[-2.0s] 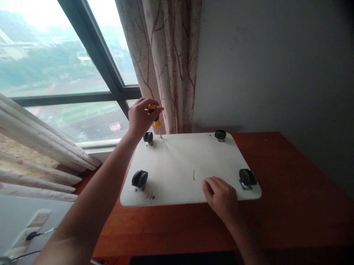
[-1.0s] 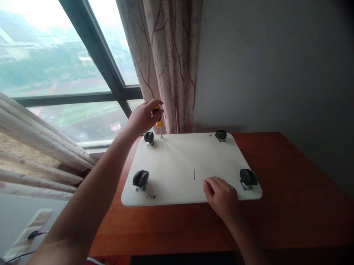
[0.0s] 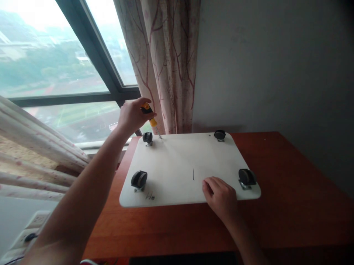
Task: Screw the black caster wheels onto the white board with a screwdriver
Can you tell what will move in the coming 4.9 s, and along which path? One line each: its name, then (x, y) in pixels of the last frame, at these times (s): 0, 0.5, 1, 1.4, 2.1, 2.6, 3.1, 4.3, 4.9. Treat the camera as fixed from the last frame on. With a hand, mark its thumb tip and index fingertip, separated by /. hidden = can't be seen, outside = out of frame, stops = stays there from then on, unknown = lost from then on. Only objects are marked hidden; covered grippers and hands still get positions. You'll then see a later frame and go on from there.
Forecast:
yellow and black screwdriver: (152, 120) (154, 120) (167, 132) hidden (272, 223) (259, 229) (251, 214) stops
left hand: (155, 114)/(150, 103) (158, 117)/(158, 104) (169, 136)/(168, 123) (223, 249)/(231, 248) (161, 227)/(172, 219) (141, 216)/(148, 210) (130, 210)/(133, 211) (130, 165)/(135, 171) (139, 165)/(141, 165)
right hand: (205, 182)/(205, 189) (205, 182)/(205, 189) (203, 182)/(201, 186) (222, 206)/(209, 196) (262, 199)/(262, 198) (247, 191)/(250, 194) (248, 192)/(249, 194) (252, 178)/(248, 177) (235, 160)/(234, 160)

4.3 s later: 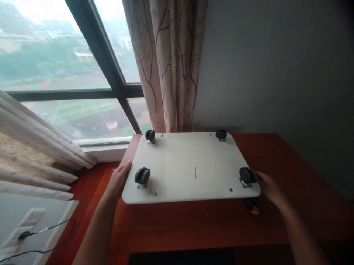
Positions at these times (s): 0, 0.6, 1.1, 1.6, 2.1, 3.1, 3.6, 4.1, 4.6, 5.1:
white board with black caster wheels: (189, 163) (189, 163) (186, 153) (189, 171) (185, 171) stops
yellow and black screwdriver: (252, 204) (252, 204) (252, 204) (252, 204) (252, 204) (252, 204) (257, 203) (215, 167) (199, 164) (262, 145)
left hand: (133, 162)/(136, 168) (141, 162)/(142, 162) (122, 162)/(122, 158) (125, 173)/(129, 163) (130, 177)/(135, 168) (126, 175)/(126, 166) (129, 183)/(128, 173) stops
right hand: (252, 176)/(248, 176) (236, 159)/(234, 160) (250, 156)/(251, 153) unknown

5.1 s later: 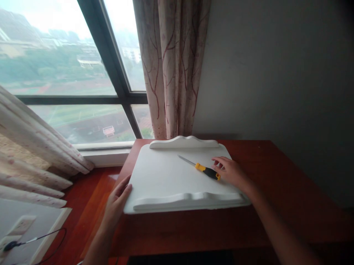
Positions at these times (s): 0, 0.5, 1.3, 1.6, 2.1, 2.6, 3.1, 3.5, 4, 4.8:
white board with black caster wheels: (185, 174) (189, 172) (223, 156) (235, 155) (248, 153) stops
left hand: (133, 184)/(131, 176) (137, 180)/(135, 173) (179, 162)/(176, 156) (193, 159)/(191, 153) (208, 160)/(205, 152) (201, 172)/(203, 170) (186, 192)/(183, 204) (186, 196)/(183, 206) stops
right hand: (214, 165)/(211, 161) (244, 182)/(242, 178) unknown

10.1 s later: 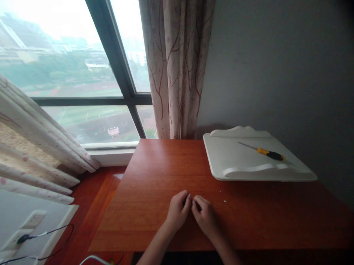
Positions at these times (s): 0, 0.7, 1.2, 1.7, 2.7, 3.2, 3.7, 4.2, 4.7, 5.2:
white board with black caster wheels: (253, 154) (253, 154) (253, 154) (253, 154) (253, 154) (250, 152) (231, 159) (204, 166) (198, 168) (198, 168)
yellow and black screwdriver: (262, 151) (262, 151) (262, 151) (262, 151) (262, 151) (262, 151) (262, 151) (262, 151) (262, 151) (211, 161)
left hand: (190, 196)/(186, 205) (190, 196)/(187, 205) (190, 196)/(187, 205) (190, 196)/(186, 205) (208, 172)/(206, 165) (210, 164)/(206, 154) (188, 167)/(185, 159) (154, 178)/(153, 168) (146, 182)/(146, 173) (152, 191)/(155, 185)

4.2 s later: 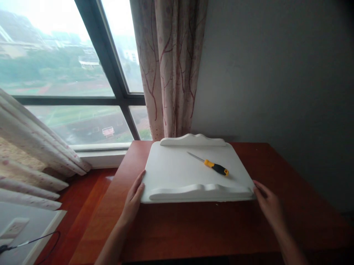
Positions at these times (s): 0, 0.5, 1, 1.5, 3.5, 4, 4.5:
white board with black caster wheels: (196, 169) (191, 172) (191, 172) (191, 172) (189, 166) (189, 185) (185, 183)
yellow and black screwdriver: (209, 163) (209, 163) (204, 165) (241, 167) (249, 191) hidden hidden
left hand: (144, 183)/(144, 172) (135, 187)/(137, 177) (141, 197)/(144, 190) (143, 200)/(149, 194) (134, 174)/(132, 170) (124, 176)/(126, 170) (130, 178)/(132, 171)
right hand: (255, 188)/(252, 182) (247, 180)/(244, 179) (208, 161)/(208, 155) (241, 169)/(242, 167) (242, 169)/(242, 164) unknown

